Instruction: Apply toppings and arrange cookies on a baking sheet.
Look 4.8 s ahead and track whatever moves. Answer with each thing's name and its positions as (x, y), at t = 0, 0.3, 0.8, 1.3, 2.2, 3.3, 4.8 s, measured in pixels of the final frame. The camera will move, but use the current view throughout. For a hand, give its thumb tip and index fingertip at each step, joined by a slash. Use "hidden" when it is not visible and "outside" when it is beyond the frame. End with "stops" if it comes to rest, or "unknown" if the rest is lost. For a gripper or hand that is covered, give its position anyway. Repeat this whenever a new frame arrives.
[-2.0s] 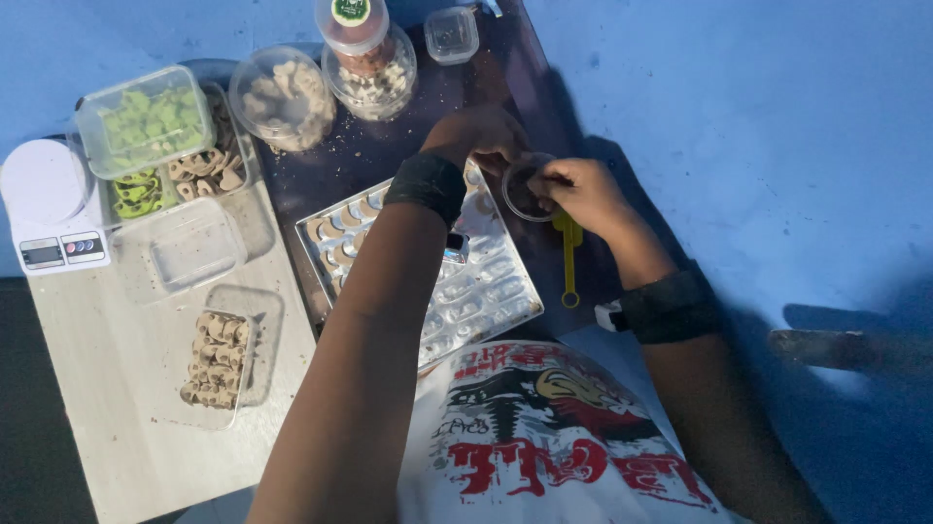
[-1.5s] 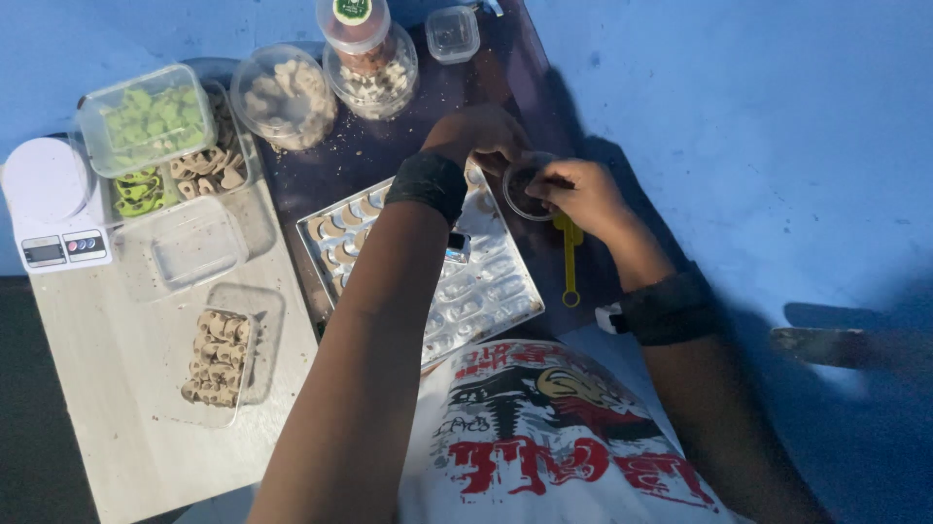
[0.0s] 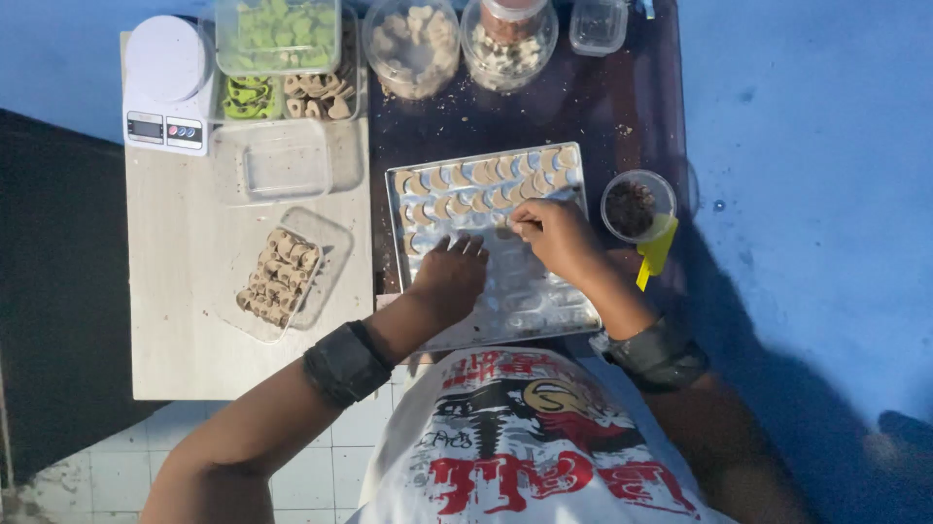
left hand: (481, 285)/(479, 258) (479, 290)/(485, 260) (487, 293)/(492, 281) (486, 293)/(498, 273) (482, 281)/(487, 269) (626, 238)/(652, 162) (638, 221)/(646, 190)
right hand: (516, 228)/(513, 219) (505, 225)/(502, 219) (499, 230)/(496, 224) (498, 231)/(493, 225) (567, 213)/(563, 201) (642, 217)/(637, 203) (669, 229)/(660, 183)

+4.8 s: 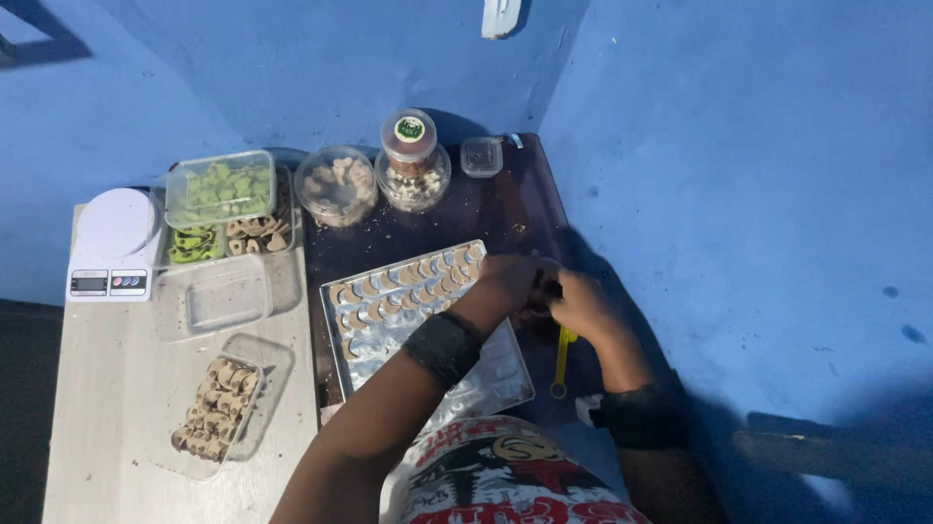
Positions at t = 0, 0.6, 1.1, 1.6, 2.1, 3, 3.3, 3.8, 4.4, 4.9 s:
left hand: (532, 299)/(533, 272) (523, 311)/(534, 262) (522, 310)/(528, 274) (526, 320)/(533, 252) (542, 312)/(535, 276) (414, 370)/(414, 371) (405, 372)/(410, 364) (410, 375)/(416, 366) stops
right hand: (556, 300)/(539, 265) (552, 292)/(552, 278) (548, 297)/(545, 290) (555, 304)/(557, 297) (549, 299)/(544, 291) (426, 323)/(418, 314) (415, 325)/(411, 321) (417, 334)/(413, 327) (414, 337)/(411, 328) (417, 354)/(402, 334)

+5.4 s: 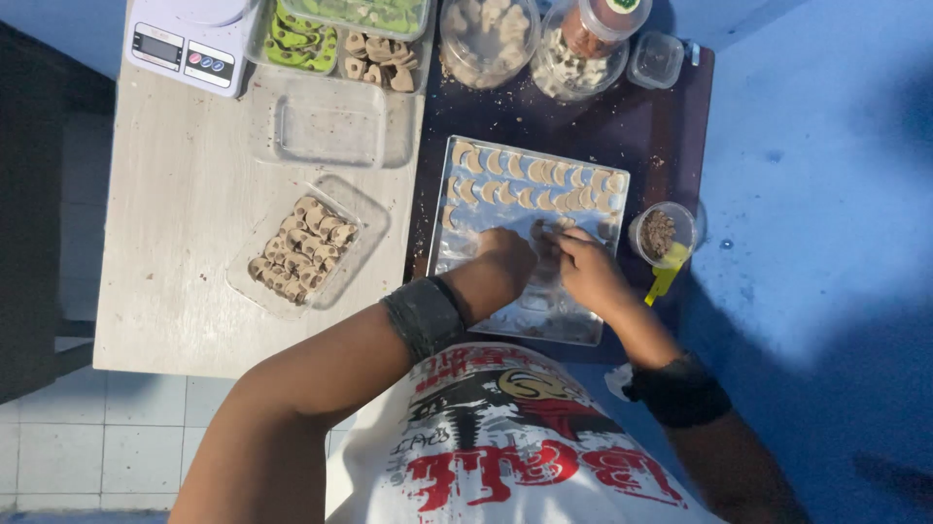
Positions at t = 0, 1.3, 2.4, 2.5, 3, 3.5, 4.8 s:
yellow plastic spatula: (663, 275) (647, 282) (595, 266) (589, 269) (572, 266) (567, 261) (499, 257)
tan crescent cookie: (538, 230) (538, 230) (538, 230) (538, 230) (538, 230) (538, 230) (463, 238)
left hand: (509, 280)/(516, 266) (624, 340)/(622, 333) (533, 268)/(517, 259) (521, 266)/(514, 248) (517, 269)/(510, 249) (515, 266)/(517, 239) (462, 295)/(446, 244)
right hand: (565, 255)/(544, 234) (641, 315)/(653, 309) (633, 275)/(630, 264) (620, 286)/(621, 271) (605, 286)/(604, 273) (593, 279)/(594, 267) (525, 275)/(521, 258)

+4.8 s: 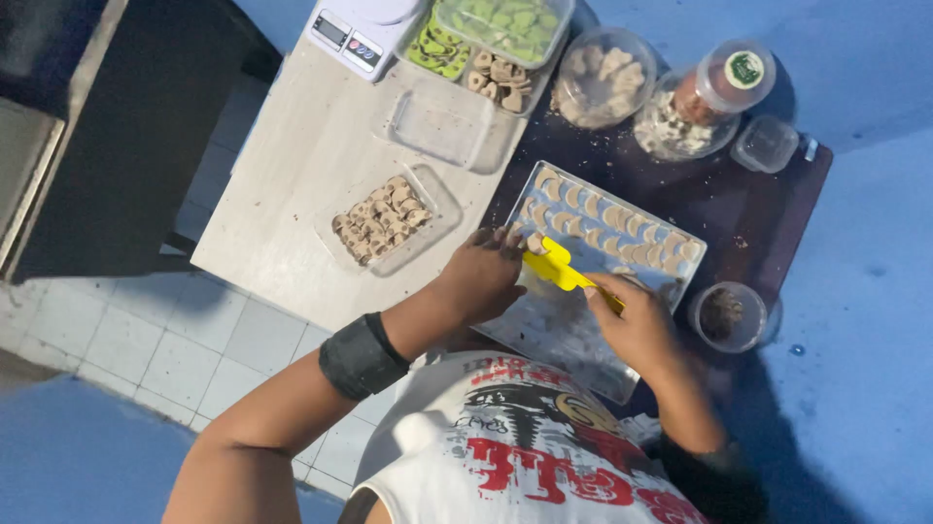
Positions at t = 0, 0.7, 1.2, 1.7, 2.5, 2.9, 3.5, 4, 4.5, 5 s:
yellow plastic spatula: (566, 272) (368, 248) (369, 231) (364, 233) (498, 242) (636, 283) (789, 350) (729, 358) (780, 398) (780, 398)
tan crescent cookie: (536, 243) (380, 223) hidden hidden hidden hidden hidden hidden hidden hidden
left hand: (520, 295)/(519, 244) (348, 287)/(342, 266) (393, 263)/(373, 210) (400, 260)/(369, 223) (421, 252)/(395, 226) (569, 284)/(588, 230) (651, 369)/(691, 363) (665, 361)/(694, 356) (697, 335)/(787, 294) (687, 335)/(769, 286)
right hand: (587, 292)/(587, 276) (423, 280)/(418, 255) (410, 257)/(411, 233) (416, 264)/(411, 239) (539, 273)/(538, 252) (633, 323)/(643, 309) (746, 376)/(754, 368) (701, 372)/(713, 371) (734, 329)/(739, 323) (718, 327)/(723, 319)

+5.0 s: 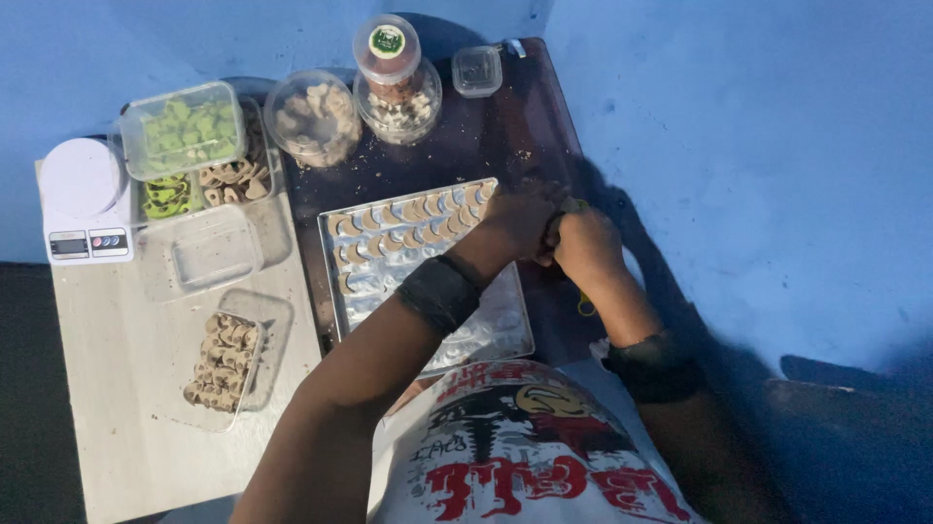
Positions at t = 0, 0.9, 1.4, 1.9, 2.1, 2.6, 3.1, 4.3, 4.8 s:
left hand: (539, 268)/(566, 186) (545, 270)/(571, 192) (547, 267)/(571, 187) (559, 266)/(576, 198) (552, 265)/(574, 188) (555, 264)/(574, 182) (554, 263)/(575, 184) (555, 263)/(575, 176) (528, 218)/(524, 145)
right hand: (562, 242)/(561, 233) (568, 235)/(560, 222) (575, 237)/(563, 225) (571, 227)/(561, 211) (571, 231)/(563, 212) (575, 232)/(562, 216) (573, 226)/(564, 215) (574, 227)/(570, 202) (572, 220)/(566, 213)

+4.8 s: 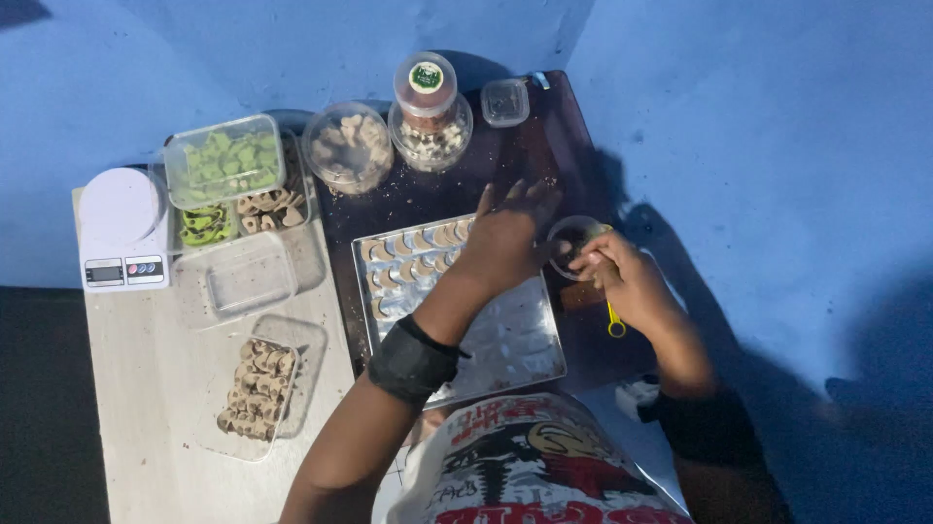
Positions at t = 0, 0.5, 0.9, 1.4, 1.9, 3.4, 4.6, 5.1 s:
left hand: (560, 252)/(556, 185) (477, 357)/(469, 326) (454, 371)/(442, 335) (386, 388)/(378, 364) (396, 391)/(387, 368) (393, 376)/(393, 364) (394, 374)/(395, 358) (389, 384)/(390, 368)
right hand: (596, 254)/(590, 248) (497, 288)/(498, 289) (440, 305)/(443, 299) (370, 310)/(362, 304) (359, 316)/(358, 310) (360, 322)/(359, 316) (362, 323)/(354, 318) (369, 316)/(365, 307)

